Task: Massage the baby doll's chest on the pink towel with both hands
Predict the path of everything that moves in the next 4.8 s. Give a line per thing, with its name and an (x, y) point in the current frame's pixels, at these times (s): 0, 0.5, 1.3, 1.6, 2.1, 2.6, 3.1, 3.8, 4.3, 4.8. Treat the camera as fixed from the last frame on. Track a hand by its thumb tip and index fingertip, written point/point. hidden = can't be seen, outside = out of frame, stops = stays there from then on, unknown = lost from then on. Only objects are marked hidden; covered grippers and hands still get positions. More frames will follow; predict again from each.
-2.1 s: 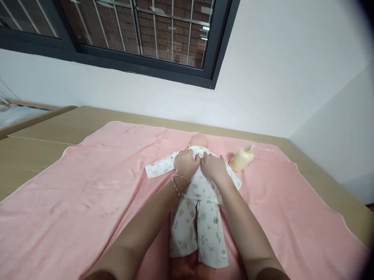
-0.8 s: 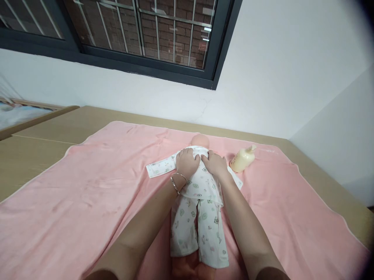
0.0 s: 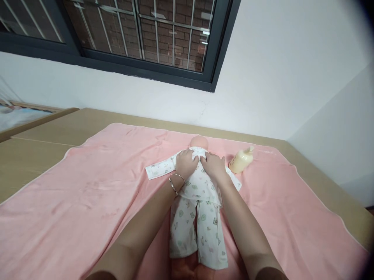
left hand: (196, 156)/(194, 153) (195, 156)/(193, 154) (196, 156)/(196, 156) (195, 156)/(193, 155) (196, 156)/(194, 152) (195, 155)/(194, 152) (194, 155)/(194, 152) (189, 150)/(194, 152) (190, 149)/(194, 153) (223, 139)/(241, 147)
right hand: (202, 156)/(203, 158) (203, 155)/(204, 155) (201, 157)/(203, 156) (203, 157)/(205, 160) (202, 156)/(204, 155) (202, 156)/(204, 156) (202, 155)/(201, 150) (196, 157)/(196, 148) (216, 147)/(215, 138) (254, 152)/(250, 140)

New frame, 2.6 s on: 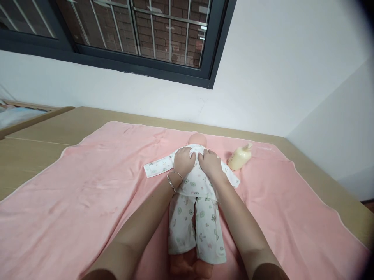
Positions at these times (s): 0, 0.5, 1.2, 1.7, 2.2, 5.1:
left hand: (193, 153)/(192, 149) (192, 152)/(192, 150) (187, 148)/(192, 150) (188, 147)/(192, 151) (221, 136)/(239, 144) (239, 174)/(237, 144)
right hand: (200, 153)/(202, 154) (200, 153)/(199, 148) (194, 155)/(194, 146) (214, 144)/(213, 135) (252, 149)/(248, 137) unknown

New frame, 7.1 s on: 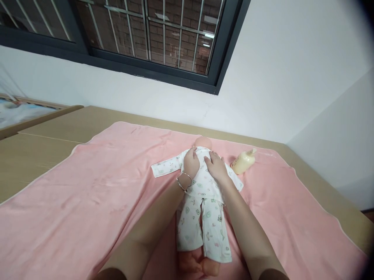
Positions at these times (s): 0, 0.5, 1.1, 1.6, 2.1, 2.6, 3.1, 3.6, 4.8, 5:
left hand: (194, 152)/(198, 149) (200, 156)/(198, 151) stops
right hand: (205, 157)/(208, 152) (205, 157)/(209, 154) (206, 157)/(207, 152) (206, 157)/(208, 152) (208, 158)/(207, 154) (208, 158)/(207, 159) (208, 157)/(208, 155) (208, 157)/(207, 153) (208, 157)/(206, 156) (208, 158)/(207, 160)

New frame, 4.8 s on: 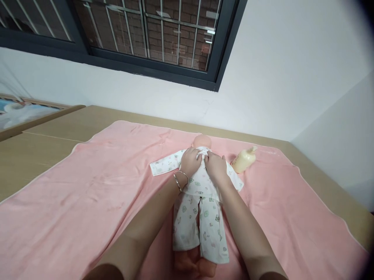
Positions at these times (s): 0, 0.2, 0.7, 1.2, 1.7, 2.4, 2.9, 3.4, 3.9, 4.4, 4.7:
left hand: (200, 154)/(201, 153) (199, 154)/(199, 154) (198, 154)/(196, 150) (198, 155)/(197, 150) (199, 155)/(199, 151) (201, 156)/(200, 152) (200, 154)/(197, 148) (195, 151)/(193, 142) (195, 150)/(194, 143) (208, 157)/(208, 146) (232, 154)/(237, 155)
right hand: (207, 156)/(205, 155) (207, 156)/(206, 158) (206, 155)/(208, 151) (206, 155)/(207, 150) (206, 155)/(206, 153) (206, 156)/(207, 154) (205, 155)/(208, 150) (199, 155)/(200, 147) (200, 156)/(199, 149) (241, 146)/(237, 136) (262, 156)/(260, 145)

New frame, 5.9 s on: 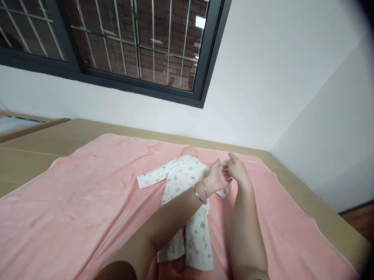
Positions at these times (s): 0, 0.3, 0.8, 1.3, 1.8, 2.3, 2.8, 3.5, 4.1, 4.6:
left hand: (219, 160)/(230, 165) (200, 156)/(215, 157) (204, 159)/(212, 149) (203, 166)/(215, 149) (181, 154)/(187, 150) (180, 158)/(186, 157) (179, 158)/(185, 158) (187, 165)/(185, 159) (188, 166)/(188, 160) (189, 167)/(188, 160)
right hand: (230, 161)/(228, 153) (215, 155)/(215, 148) (186, 185)/(188, 152) (205, 172)/(205, 149) (188, 167)/(187, 157) (187, 171)/(193, 162) (185, 173)/(187, 162) (192, 166)/(197, 166) (194, 166)/(195, 161) (194, 167)/(196, 166)

